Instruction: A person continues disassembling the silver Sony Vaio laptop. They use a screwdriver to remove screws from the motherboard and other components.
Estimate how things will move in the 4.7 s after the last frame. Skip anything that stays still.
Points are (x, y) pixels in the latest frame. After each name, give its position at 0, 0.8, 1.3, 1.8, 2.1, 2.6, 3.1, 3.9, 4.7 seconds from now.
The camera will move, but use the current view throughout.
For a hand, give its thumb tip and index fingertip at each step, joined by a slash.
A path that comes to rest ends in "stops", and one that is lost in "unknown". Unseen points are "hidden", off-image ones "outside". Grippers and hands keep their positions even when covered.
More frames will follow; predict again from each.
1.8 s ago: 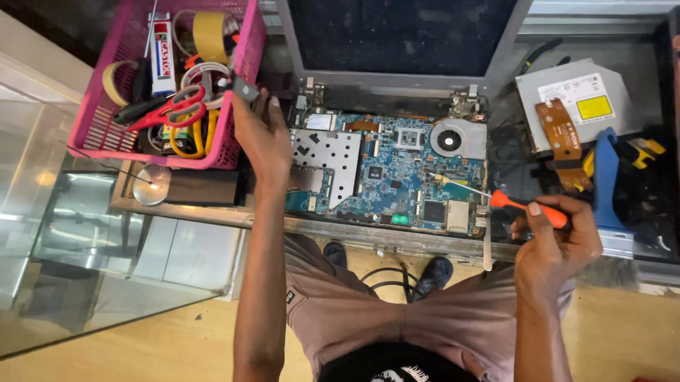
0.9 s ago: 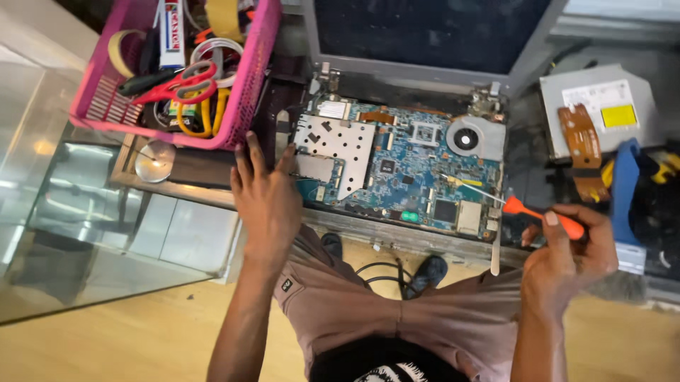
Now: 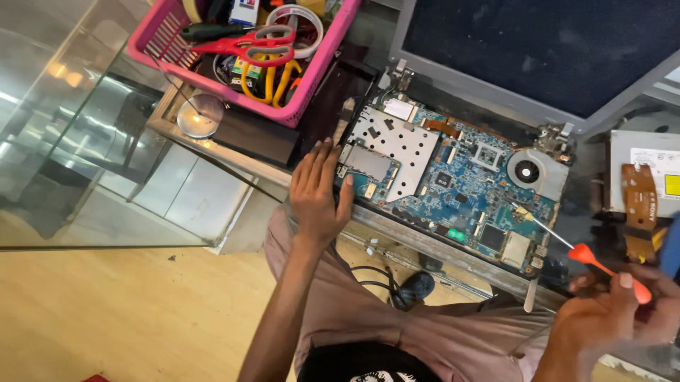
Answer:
orange and black screwdriver: (591, 260) (552, 250) (547, 256) (558, 259) (554, 266) (545, 257) (537, 270) (535, 257) (537, 266)
left hand: (348, 175)/(340, 147) (350, 162)/(347, 146) (363, 305)/(362, 305) (378, 301)/(370, 310) (374, 304)/(364, 306) (384, 300)/(370, 306) (383, 310)/(375, 306) (389, 292)/(381, 295) (316, 164)/(313, 155)
right hand: (624, 277)/(634, 276) (588, 264)/(597, 264) (589, 267)/(590, 264) (604, 271)/(599, 271) (598, 280)/(592, 280) (595, 269)/(590, 272) (570, 274)/(570, 276) (581, 263)/(584, 264) (578, 272)/(579, 273)

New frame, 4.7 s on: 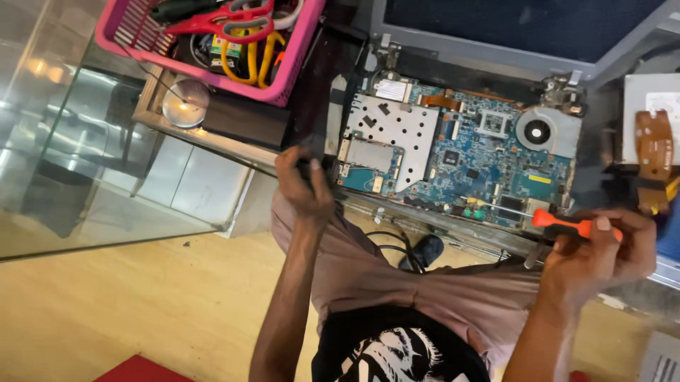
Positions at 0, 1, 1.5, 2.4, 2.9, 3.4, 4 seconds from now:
orange and black screwdriver: (555, 222) (531, 216) (526, 173) (461, 135) (428, 106) (428, 120) (480, 145)
left hand: (311, 162)/(306, 153) (361, 198)/(355, 178) (365, 176)/(365, 144) (376, 160)/(389, 137) (429, 137)/(413, 133) (423, 141)/(411, 147) (385, 162)/(387, 161)
right hand: (599, 222)/(599, 222) (587, 209)/(587, 215) (562, 175)/(582, 154) (476, 138)/(475, 126) (442, 131)/(435, 54) (420, 146)/(426, 84) (484, 126)/(486, 110)

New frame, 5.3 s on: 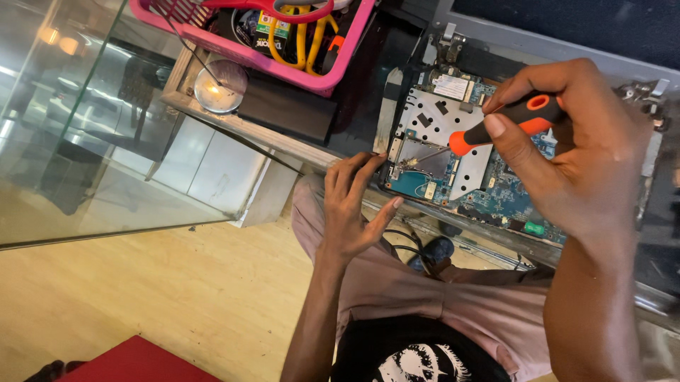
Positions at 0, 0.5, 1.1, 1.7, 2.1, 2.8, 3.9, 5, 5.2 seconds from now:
orange and black screwdriver: (483, 132) (464, 146) (486, 131) (467, 146) (417, 163) (433, 141) (434, 119) (428, 119) (487, 95)
left hand: (401, 196)/(383, 158) (404, 199)/(381, 161) (408, 199)/(383, 164) (406, 198)/(382, 163) (406, 197)/(383, 164) (408, 200)/(385, 165) (422, 154)/(416, 145) (393, 149)/(397, 137) (392, 158)/(398, 133)
right hand: (491, 108)/(508, 95) (465, 127)/(479, 110) (493, 105)/(514, 86) (462, 136)/(460, 128) (475, 188)/(431, 177) (483, 148)/(445, 131) (405, 159)/(421, 138) (409, 148)/(410, 116) (439, 131)/(448, 98)

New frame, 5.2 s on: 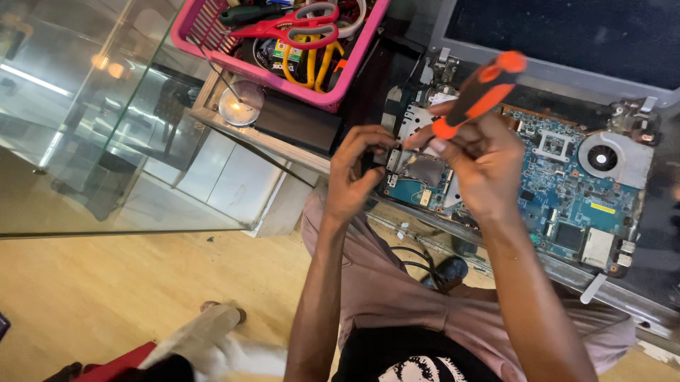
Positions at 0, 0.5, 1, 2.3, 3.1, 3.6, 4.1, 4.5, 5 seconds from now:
orange and black screwdriver: (465, 108) (499, 101) (478, 106) (402, 153) (393, 162) (392, 160) (398, 165) (407, 160) (407, 160)
left hand: (388, 166)/(393, 144) (407, 163)/(406, 166) (392, 159)/(399, 162) (397, 180)/(398, 173) (397, 184)/(387, 176) (392, 182)/(390, 174) (395, 184)/(391, 176) stops
right hand: (425, 140)/(432, 111) (454, 128)/(464, 101) (435, 139)/(449, 114) (391, 173)/(387, 144) (390, 180)/(388, 156) (386, 181)/(387, 163) (388, 180)/(385, 161) (397, 167)/(392, 147) (396, 167)/(392, 149)

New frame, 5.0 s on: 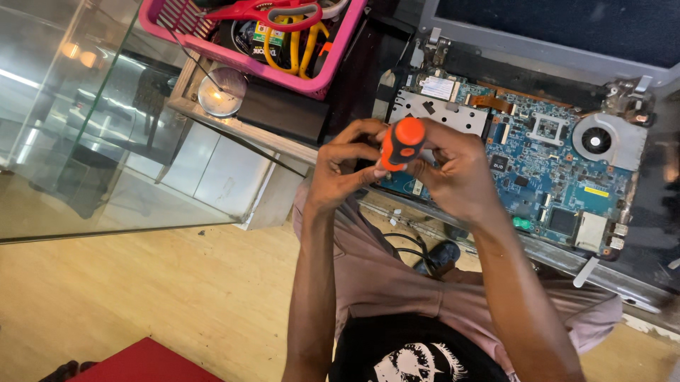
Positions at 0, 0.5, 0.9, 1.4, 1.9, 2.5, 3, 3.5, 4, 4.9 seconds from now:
orange and black screwdriver: (399, 149) (397, 144) (407, 135) (511, 109) (529, 112) (599, 141) (591, 152) (585, 154) stops
left hand: (388, 172)/(388, 166) (389, 171)/(388, 164) (379, 165)/(385, 161) (401, 167)/(402, 156) (401, 154)/(398, 153) (399, 183)/(412, 173) (408, 192)/(412, 177) (415, 178)/(405, 170) (401, 189)/(402, 185) (409, 190)/(411, 189)
right hand: (388, 157)/(384, 138) (383, 164)/(380, 138) (385, 158)/(385, 133) (451, 134)/(465, 126) (464, 134)/(475, 112) (558, 183)/(562, 156) (557, 192)/(558, 166) stops

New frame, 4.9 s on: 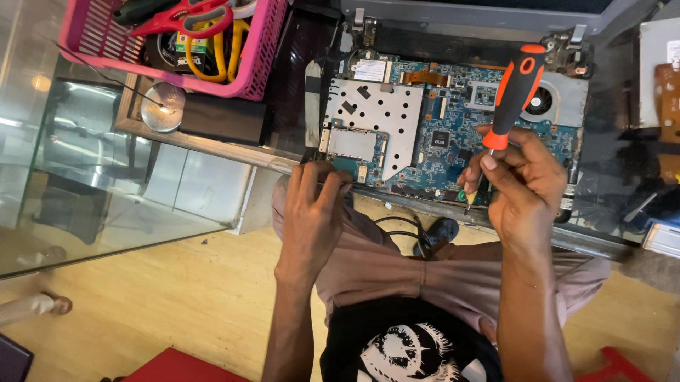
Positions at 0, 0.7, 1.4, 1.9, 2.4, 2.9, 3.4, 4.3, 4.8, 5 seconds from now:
orange and black screwdriver: (506, 117) (504, 116) (505, 120) (498, 120) (496, 119) (494, 118) (492, 118) (498, 117) (490, 118) (490, 119)
left hand: (345, 181)/(346, 179) (331, 189)/(351, 182) (323, 205)/(354, 187) (326, 192)/(352, 188) (342, 182)/(350, 178) (341, 183)/(346, 184) (345, 184)/(348, 181) (379, 182)/(353, 146) (393, 159)/(368, 105) (397, 162)/(367, 136)

